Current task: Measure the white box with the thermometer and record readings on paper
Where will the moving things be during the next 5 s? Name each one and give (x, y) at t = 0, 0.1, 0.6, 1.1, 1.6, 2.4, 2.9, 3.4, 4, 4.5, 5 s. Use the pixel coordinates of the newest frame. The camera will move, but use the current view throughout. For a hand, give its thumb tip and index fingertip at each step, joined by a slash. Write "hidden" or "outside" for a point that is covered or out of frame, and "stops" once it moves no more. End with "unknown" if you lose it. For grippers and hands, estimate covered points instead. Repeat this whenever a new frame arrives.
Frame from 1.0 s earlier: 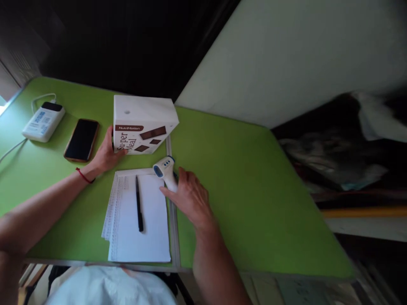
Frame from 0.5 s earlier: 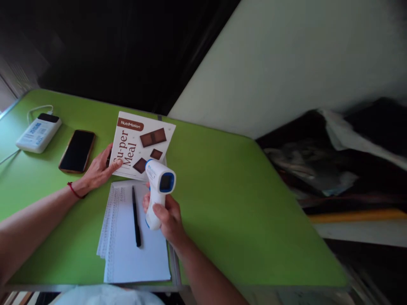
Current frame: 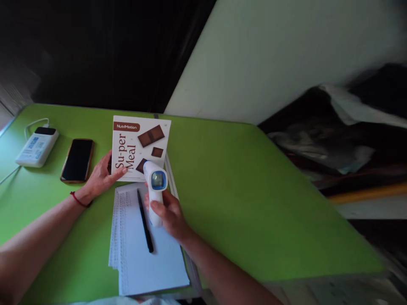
white Super Meal box: (140, 147) (138, 148) (138, 149) (139, 148) (140, 148) (134, 135) (141, 139) stops
white and blue infrared thermometer: (155, 187) (153, 188) (150, 190) (153, 190) (154, 191) (169, 183) (169, 190) stops
black pen: (145, 221) (145, 221) (145, 221) (145, 221) (145, 221) (145, 221) (145, 221) (160, 201) (167, 218) stops
left hand: (129, 168)/(122, 156) (129, 168)/(120, 155) (128, 169)/(118, 156) (129, 170)/(122, 158) (127, 168)/(119, 157) (122, 159)/(110, 141) (121, 150)/(104, 147) (133, 181)/(124, 177) (129, 202)/(137, 178) stops
right hand: (146, 201)/(144, 197) (146, 201)/(144, 195) (146, 200)/(144, 200) (147, 198)/(143, 195) (145, 201)/(145, 198) (162, 192)/(169, 190) (151, 193)/(158, 187) (155, 203)/(149, 190) (139, 216)/(141, 214) (139, 214)/(143, 218) (138, 214)/(143, 219)

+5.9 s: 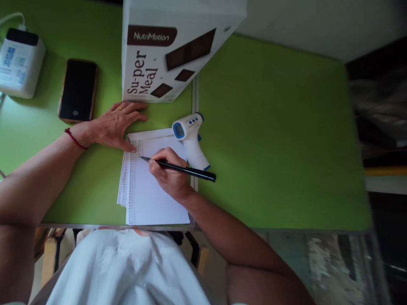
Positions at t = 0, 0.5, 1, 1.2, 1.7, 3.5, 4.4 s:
white Super Meal box: (172, 47) (172, 47) (172, 47) (172, 47) (172, 47) hidden (167, 63)
white and blue infrared thermometer: (190, 137) (190, 137) (190, 137) (190, 137) (190, 137) (179, 127) (169, 136)
black pen: (178, 168) (177, 168) (182, 166) (180, 167) (181, 166) (156, 171) (156, 171)
right hand: (147, 161)/(152, 166) (148, 160)/(153, 166) (152, 158)/(156, 165) (151, 158)/(155, 165) (150, 158)/(155, 164) (169, 145)/(169, 139) (158, 151)/(156, 151)

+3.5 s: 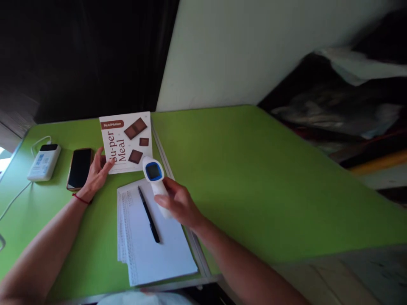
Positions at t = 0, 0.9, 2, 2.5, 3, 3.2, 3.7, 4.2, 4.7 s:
white and blue infrared thermometer: (156, 180) (150, 188) (149, 189) (149, 189) (149, 191) (150, 191) (165, 187) (173, 190) (161, 198)
black pen: (149, 215) (149, 215) (149, 215) (149, 215) (149, 215) (149, 215) (149, 215) (149, 215) (156, 210)
right hand: (152, 195)/(153, 190) (145, 201)/(147, 201) (144, 203)/(147, 201) (145, 202)/(147, 199) (146, 201)/(150, 200) (147, 198)/(149, 200) (163, 197)/(170, 190) (166, 193)/(177, 189) (151, 201)/(142, 195)

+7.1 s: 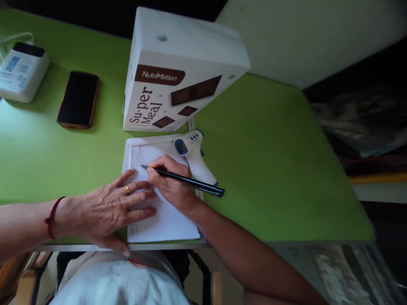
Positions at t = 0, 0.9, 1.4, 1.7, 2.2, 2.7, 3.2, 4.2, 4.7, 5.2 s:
white Super Meal box: (176, 75) (176, 75) (176, 75) (176, 75) (176, 75) (176, 75) (176, 75) (176, 75) (176, 75) (163, 86)
black pen: (183, 179) (187, 177) (186, 177) (185, 177) (189, 176) (188, 176) (188, 174) (180, 188) (169, 198) (169, 198)
left hand: (134, 255)/(155, 213) (134, 254)/(155, 215) (133, 254)/(155, 214) (133, 253)/(155, 214) (133, 253)/(155, 213) (133, 253)/(155, 214) (132, 254)/(155, 214) (133, 236)/(153, 211) (124, 130)/(111, 119) (146, 110)/(130, 93)
right hand: (149, 168)/(151, 175) (151, 167)/(153, 173) (150, 167)/(153, 174) (150, 166)/(153, 174) (153, 165)/(156, 173) (153, 166)/(157, 174) (153, 165)/(155, 173) (171, 161)/(156, 163) (175, 155)/(182, 145) (192, 157)/(186, 149)

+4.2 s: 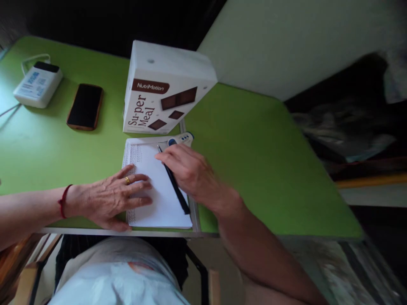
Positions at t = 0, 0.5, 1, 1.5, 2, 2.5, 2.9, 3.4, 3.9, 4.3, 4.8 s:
white Super Meal box: (164, 90) (164, 90) (156, 94) (164, 84) (171, 74) (163, 81) (162, 77) (160, 86) (154, 94) (152, 94) (156, 96)
white and blue infrared thermometer: (182, 141) (176, 143) (183, 139) (168, 146) (171, 146) (166, 136) (167, 143) (168, 140) (165, 144) stops
black pen: (174, 180) (162, 191) stops
left hand: (132, 228)/(151, 205) (124, 132)/(113, 124) (144, 115)/(131, 102) (144, 121)/(134, 111) (144, 124)/(133, 114) (141, 120)/(129, 104) (142, 128)/(131, 114) (140, 126)/(130, 110) (139, 127)/(128, 108) (139, 127)/(130, 108) (140, 128)/(132, 107)
right hand: (165, 158)/(153, 160) (171, 155)/(177, 146) (184, 154)/(179, 148) (160, 161)/(156, 163) (163, 162)/(159, 165) (157, 146)/(157, 149) (158, 158)/(156, 162) (158, 150)/(156, 156) (158, 148)/(158, 150) stops

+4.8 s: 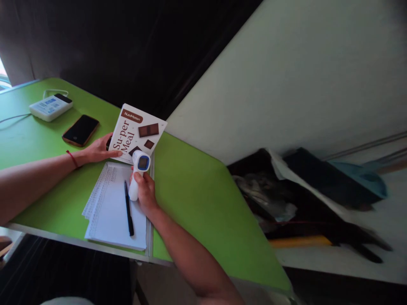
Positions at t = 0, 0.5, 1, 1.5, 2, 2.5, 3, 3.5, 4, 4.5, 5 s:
white and blue infrared thermometer: (139, 170) (137, 170) (136, 171) (145, 169) (151, 177) (150, 178) stops
black pen: (128, 208) (128, 208) (128, 208) (128, 208) (128, 208) (128, 208) (132, 198) (150, 195) (144, 190) stops
right hand: (133, 172)/(132, 175) (130, 172)/(130, 176) (130, 172)/(130, 176) (139, 172)/(136, 174) (150, 185)/(155, 184) (145, 186)/(153, 188) (129, 188)/(120, 181) (134, 179)/(127, 181) (123, 186)/(123, 189) (120, 186)/(121, 191) (120, 187)/(121, 191)

